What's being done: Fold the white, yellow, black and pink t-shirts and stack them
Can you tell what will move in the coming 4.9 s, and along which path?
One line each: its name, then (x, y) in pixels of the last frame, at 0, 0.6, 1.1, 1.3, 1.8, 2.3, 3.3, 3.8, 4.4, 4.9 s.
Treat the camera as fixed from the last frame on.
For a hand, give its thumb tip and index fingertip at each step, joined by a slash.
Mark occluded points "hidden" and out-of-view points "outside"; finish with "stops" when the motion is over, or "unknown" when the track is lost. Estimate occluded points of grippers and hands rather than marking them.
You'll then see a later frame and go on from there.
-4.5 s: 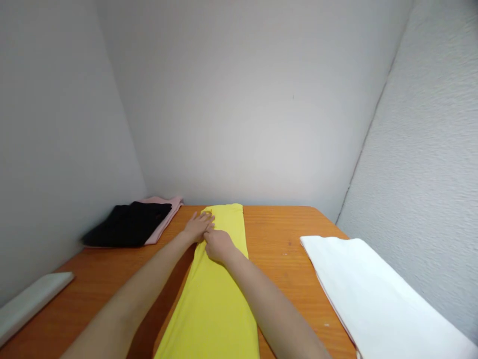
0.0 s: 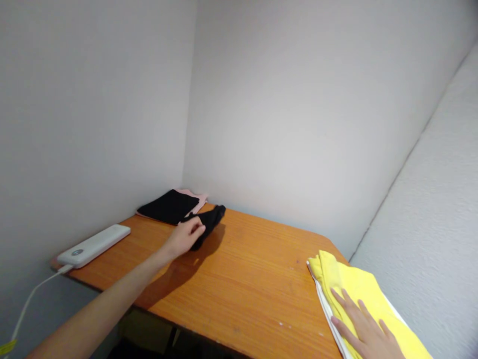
yellow t-shirt: (362, 302) (374, 322) stops
black t-shirt with WE11DONE lettering: (205, 221) (265, 336) outside outside outside outside (238, 284) (231, 288) (206, 285) (194, 291)
left hand: (205, 226)/(201, 232) (237, 319)/(242, 305) unknown
right hand: (340, 328)/(330, 301) (289, 301)/(293, 285) (253, 265)/(262, 287) (256, 284)/(266, 310) outside (410, 337)/(390, 310) (275, 257)/(279, 250) (284, 249)/(287, 251) (241, 210)/(245, 211) (211, 234)/(216, 230)

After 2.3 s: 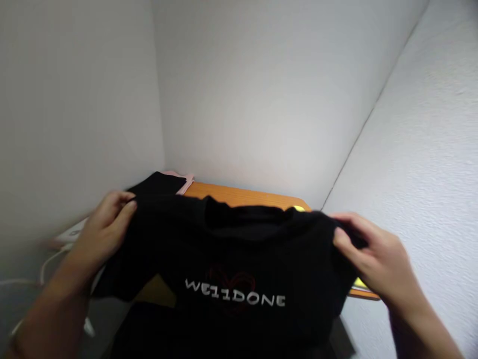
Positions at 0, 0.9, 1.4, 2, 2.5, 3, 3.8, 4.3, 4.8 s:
black t-shirt with WE11DONE lettering: (235, 279) (227, 236) (223, 241) (208, 237) (202, 244) (207, 245) (205, 246) (207, 244) (209, 248)
right hand: (331, 229)/(324, 221) (257, 216)/(261, 211) (265, 210)/(268, 211) (226, 182)/(230, 182) (201, 205)/(206, 201) (186, 190)/(185, 193) (189, 224)/(198, 213) (228, 198)/(223, 200) (206, 214)/(207, 206)

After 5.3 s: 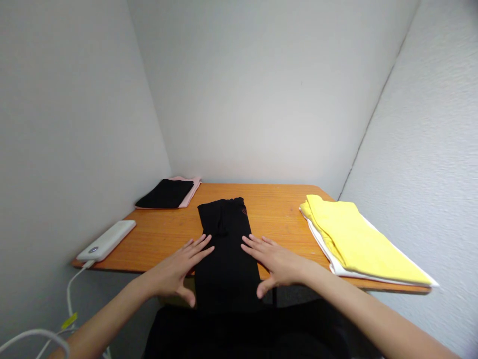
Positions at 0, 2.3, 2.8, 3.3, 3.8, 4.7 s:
black t-shirt with WE11DONE lettering: (226, 254) (348, 235) (336, 221) (345, 230) (361, 245) (361, 245)
black t-shirt with round logo: (166, 193) (166, 193) (164, 194) (193, 192) (220, 234) (240, 274)
left hand: (197, 302)/(215, 251) (253, 220)/(248, 211) (180, 206)/(176, 204) (193, 192)/(195, 196) (236, 248)/(228, 246) (225, 304)/(225, 324)
right hand: (260, 293)/(243, 248) (331, 219)/(325, 207) (327, 227)/(324, 209) unknown

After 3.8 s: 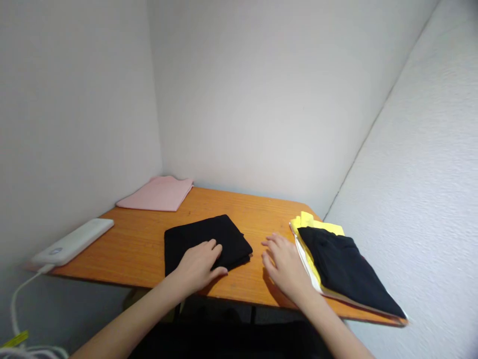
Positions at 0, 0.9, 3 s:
black t-shirt with round logo: (208, 245) (225, 300) (253, 324)
left hand: (224, 264)/(216, 260) (208, 334)/(205, 358) (135, 195)/(144, 190)
right hand: (270, 253)/(265, 245) (238, 231)/(241, 236) (323, 187)/(322, 180)

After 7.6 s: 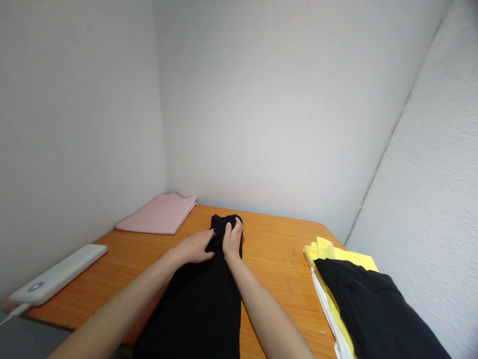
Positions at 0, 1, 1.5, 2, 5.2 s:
black t-shirt with round logo: (205, 294) (200, 322) (209, 319) outside hidden
pink t-shirt: (159, 213) (159, 213) (159, 213) (159, 213) (192, 266)
left hand: (210, 253)/(216, 235) (147, 334)/(176, 303) (154, 356)/(189, 352) unknown
right hand: (232, 225)/(237, 218) (235, 283)/(231, 259) outside/(242, 337) (282, 344)/outside unknown

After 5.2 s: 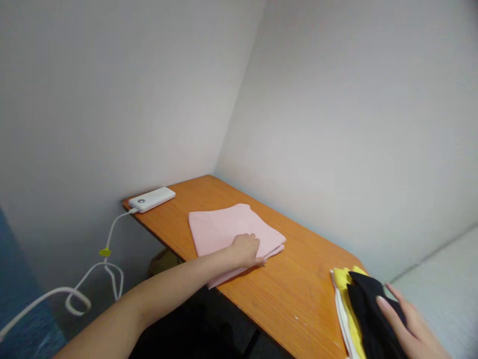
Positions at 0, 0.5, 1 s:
pink t-shirt: (232, 234) (249, 249) (240, 282)
left hand: (267, 261)/(256, 250) (241, 241)/(245, 244) (240, 275)/(241, 282)

